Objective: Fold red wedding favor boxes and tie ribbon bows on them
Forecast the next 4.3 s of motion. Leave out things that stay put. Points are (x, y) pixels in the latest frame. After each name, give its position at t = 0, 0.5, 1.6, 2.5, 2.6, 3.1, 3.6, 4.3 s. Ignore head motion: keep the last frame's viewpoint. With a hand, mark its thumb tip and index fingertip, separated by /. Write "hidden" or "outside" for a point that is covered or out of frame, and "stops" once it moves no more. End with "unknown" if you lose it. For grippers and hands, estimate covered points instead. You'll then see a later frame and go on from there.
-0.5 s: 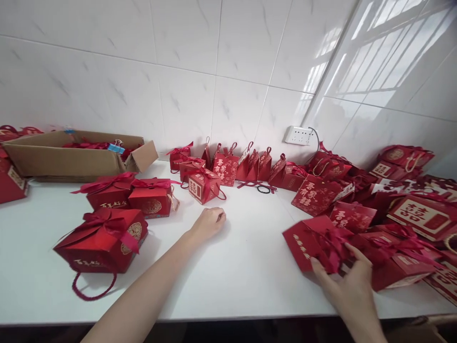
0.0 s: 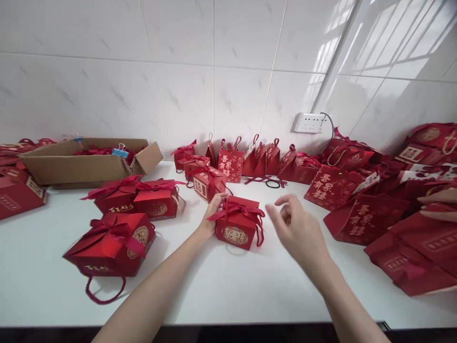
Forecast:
red favor box with gold emblem and ribbon: (238, 223) (242, 225) (248, 228) (253, 228) (255, 229) (260, 228) (245, 231) (252, 234)
left hand: (221, 195)/(229, 196) (229, 203)/(234, 201) (237, 229)/(221, 237) (193, 145)/(198, 160) (208, 136)/(216, 146) (235, 132)/(241, 137) (258, 196)/(243, 204) (249, 216)/(248, 220)
right hand: (260, 205)/(270, 210) (262, 199)/(269, 219) (260, 215)/(265, 223) (303, 153)/(299, 162) (291, 143)/(284, 154) (282, 155)/(265, 167) (248, 210)/(243, 213) (255, 216)/(254, 220)

